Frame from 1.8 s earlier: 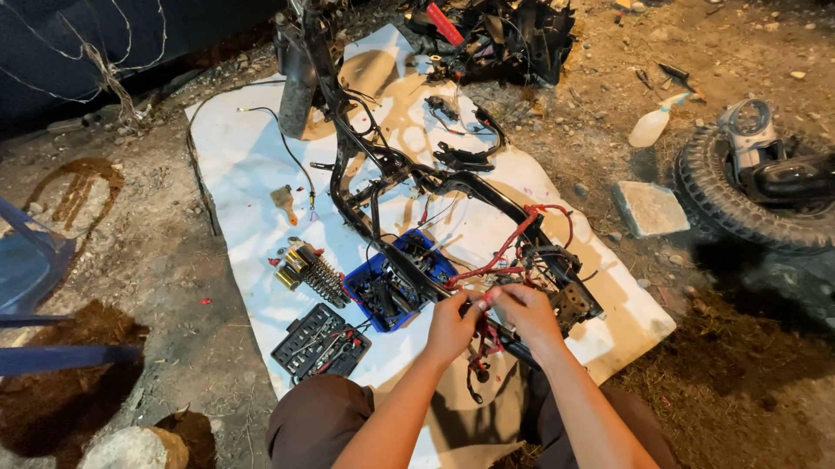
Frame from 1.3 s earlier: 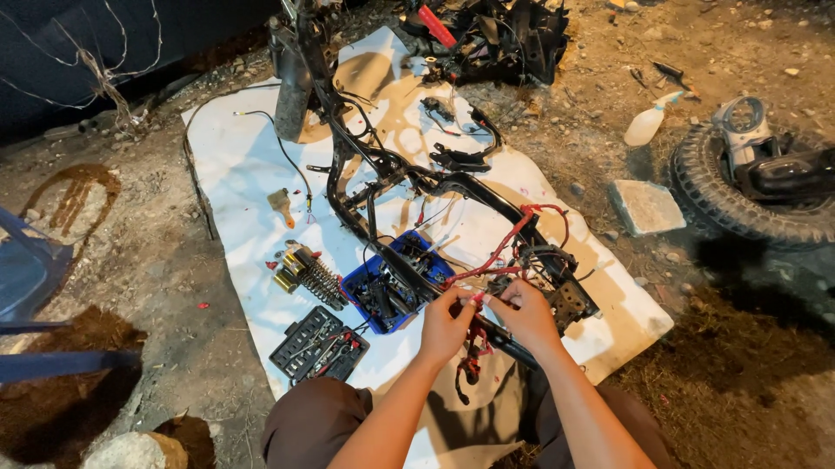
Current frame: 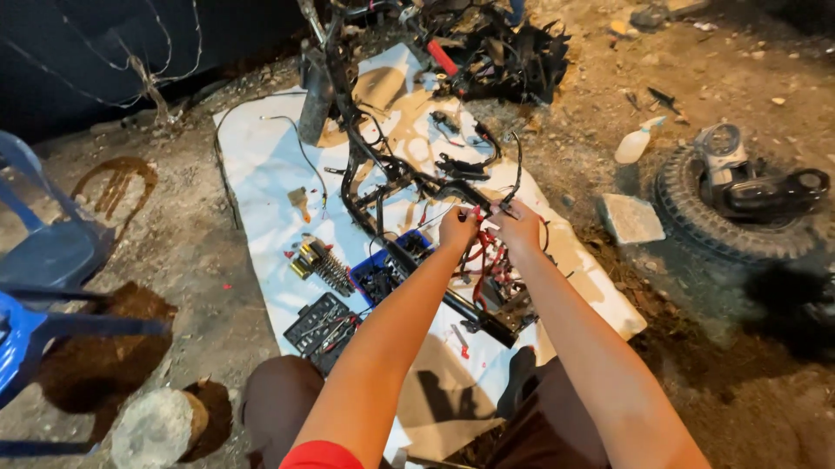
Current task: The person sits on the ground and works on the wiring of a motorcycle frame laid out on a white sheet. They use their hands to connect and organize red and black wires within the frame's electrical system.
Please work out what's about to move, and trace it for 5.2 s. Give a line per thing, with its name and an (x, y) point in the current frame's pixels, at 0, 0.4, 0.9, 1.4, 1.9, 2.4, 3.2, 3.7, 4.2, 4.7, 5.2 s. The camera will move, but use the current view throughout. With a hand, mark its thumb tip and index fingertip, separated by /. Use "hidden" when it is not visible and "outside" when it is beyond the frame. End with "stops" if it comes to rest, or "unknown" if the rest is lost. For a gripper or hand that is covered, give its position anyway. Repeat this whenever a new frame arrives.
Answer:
red and black wiring harness: (488, 248) (490, 242) (475, 240) (469, 210) (443, 273) (409, 283) (423, 289) (429, 283) (427, 290) (429, 288) (428, 283)
left hand: (475, 213)/(473, 216) (473, 204)/(474, 204) (466, 199)/(466, 198) (458, 162)/(458, 163) (429, 263)/(429, 260) (390, 290)/(389, 288) (408, 290)/(410, 286) (416, 297)/(420, 292) (417, 296)/(413, 281) (414, 286)/(409, 286) (409, 286)/(407, 287)
right hand: (495, 209)/(495, 203) (495, 203)/(493, 198) (482, 205)/(484, 201) (487, 159)/(485, 154) (461, 256)/(458, 247) (404, 296)/(399, 278) (425, 290)/(417, 267) (426, 292)/(422, 278) (424, 285)/(428, 275) (437, 300)/(434, 289) (445, 297)/(446, 281)

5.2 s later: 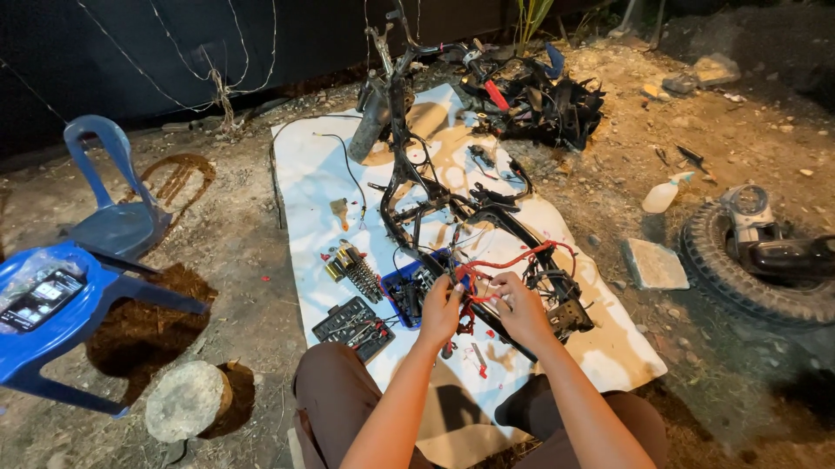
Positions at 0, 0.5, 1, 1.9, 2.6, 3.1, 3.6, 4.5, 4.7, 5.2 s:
left hand: (460, 284)/(457, 285) (460, 283)/(458, 289) (467, 292)/(467, 292) (467, 312)/(469, 309) (457, 310)/(455, 310) (455, 311)/(454, 310) (461, 316)/(460, 312) (443, 304)/(439, 293) (442, 296)/(438, 292) (464, 269)/(456, 267)
right hand: (492, 299)/(495, 284) (495, 317)/(502, 316) (482, 319)/(500, 317) (483, 311)/(483, 314) (496, 308)/(493, 305) (471, 321)/(470, 310) (472, 319)/(467, 314) (470, 294)/(472, 300) (478, 295)/(480, 304) (490, 296)/(489, 305)

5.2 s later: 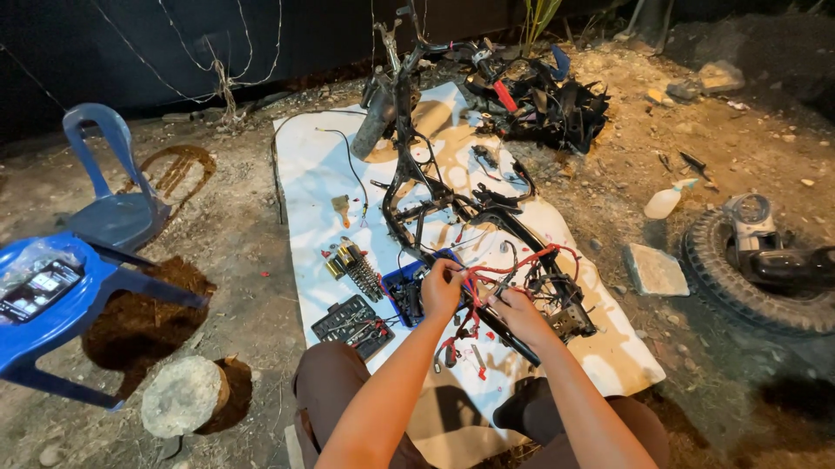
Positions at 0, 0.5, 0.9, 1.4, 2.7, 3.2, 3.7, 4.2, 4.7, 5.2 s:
red and black wiring harness: (480, 289) (496, 294) (498, 295) (499, 295) (499, 292) stops
left hand: (463, 271)/(455, 268) (485, 273)/(486, 277) (491, 287)/(490, 285) (492, 287)/(493, 285) (492, 306)/(493, 289) (490, 301)/(493, 285) (483, 301)/(491, 291) (487, 289)/(485, 292) (483, 284)/(480, 292) (481, 287)/(477, 291)
right hand: (488, 298)/(487, 307) (511, 292)/(517, 306) (509, 292)/(512, 305) (508, 290)/(506, 302) (506, 291)/(500, 299) (489, 294)/(490, 290) (494, 306)/(495, 300) (489, 309)/(493, 297) (499, 301)/(498, 295) (488, 316)/(489, 306)

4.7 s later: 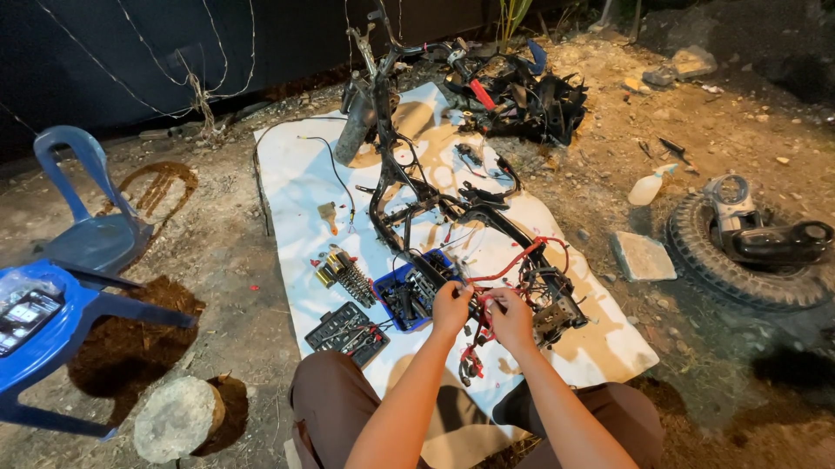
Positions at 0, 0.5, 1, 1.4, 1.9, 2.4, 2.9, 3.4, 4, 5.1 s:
red and black wiring harness: (483, 294) (480, 292) (483, 291) (479, 292) (476, 294) (480, 288) (482, 269) (471, 243) (517, 259) (511, 301)
left hand: (471, 286)/(468, 293) (469, 289)/(466, 293) (476, 304)/(474, 287) (463, 303)/(465, 291) (461, 294)/(464, 285) (466, 276)/(466, 267) (470, 252)/(472, 244) (460, 221)/(464, 213) (500, 218)/(501, 206) (479, 358)/(481, 357)
right hand: (488, 301)/(486, 296) (478, 317)/(478, 308) (476, 315)/(486, 295) (503, 317)/(503, 303) (487, 322)/(479, 292) (488, 291)/(477, 273) (494, 256)/(484, 252) (483, 229)/(475, 224) (521, 260)/(533, 233) (542, 285)/(538, 284)

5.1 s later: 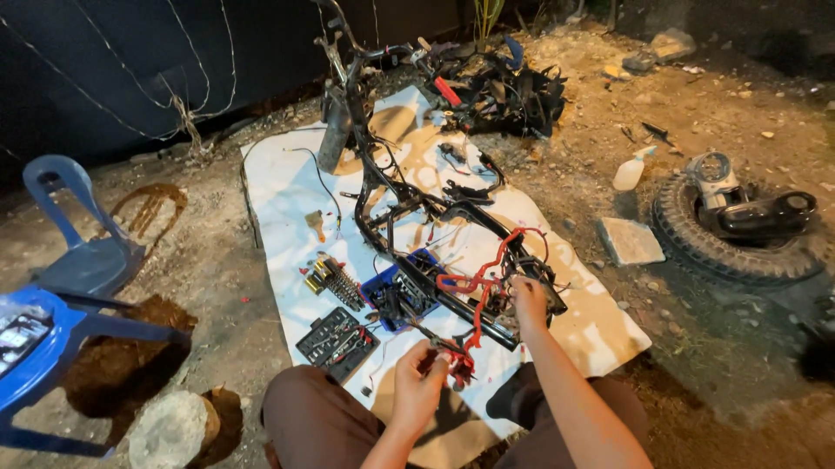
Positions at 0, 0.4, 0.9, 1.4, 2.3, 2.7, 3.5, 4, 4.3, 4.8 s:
red and black wiring harness: (483, 297) (488, 289) (473, 280) (480, 254) (485, 312) (487, 302) (469, 314) (470, 313) (469, 313) (463, 313)
left hand: (447, 356)/(449, 355) (463, 344)/(466, 341) (451, 258)/(453, 253) (434, 243)/(435, 238) (452, 325)/(454, 332) (456, 326)/(459, 327) (441, 328)/(439, 309) (453, 337)/(455, 312) (453, 332)/(452, 309) (442, 335)/(436, 320)
right hand: (518, 278)/(514, 277) (491, 260)/(486, 264) (479, 255)/(479, 254) (499, 229)/(505, 213) (528, 299)/(539, 292) (479, 337)/(466, 320) (463, 349)/(456, 348) (473, 347)/(466, 348) (467, 333)/(464, 332) (456, 339)/(451, 330)

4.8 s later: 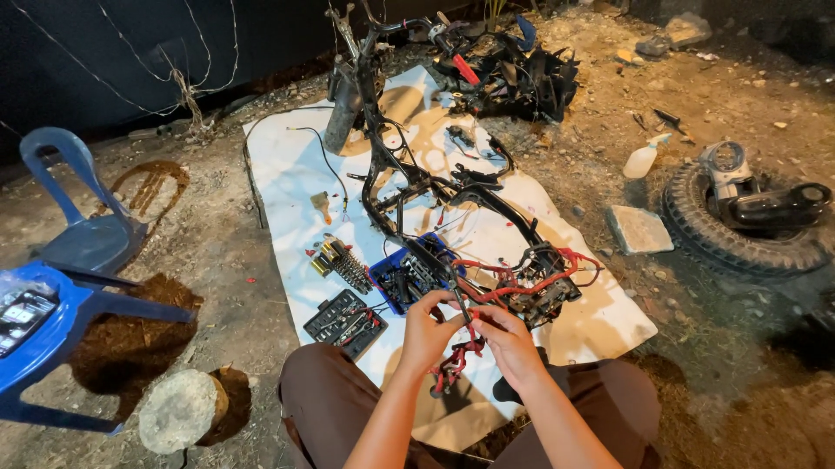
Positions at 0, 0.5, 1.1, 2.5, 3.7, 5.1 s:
red and black wiring harness: (485, 297) (486, 298) (490, 295) (503, 296) stops
left hand: (465, 317)/(459, 303) (470, 299)/(465, 299) (470, 290)/(463, 297) (486, 313)/(471, 273) (483, 321)/(476, 281) (489, 309)/(481, 266)
right hand: (478, 322)/(472, 313) (484, 316)/(481, 310) (493, 305)/(490, 301) (496, 317)/(528, 318) (499, 329)/(499, 322) (500, 326)/(494, 329)

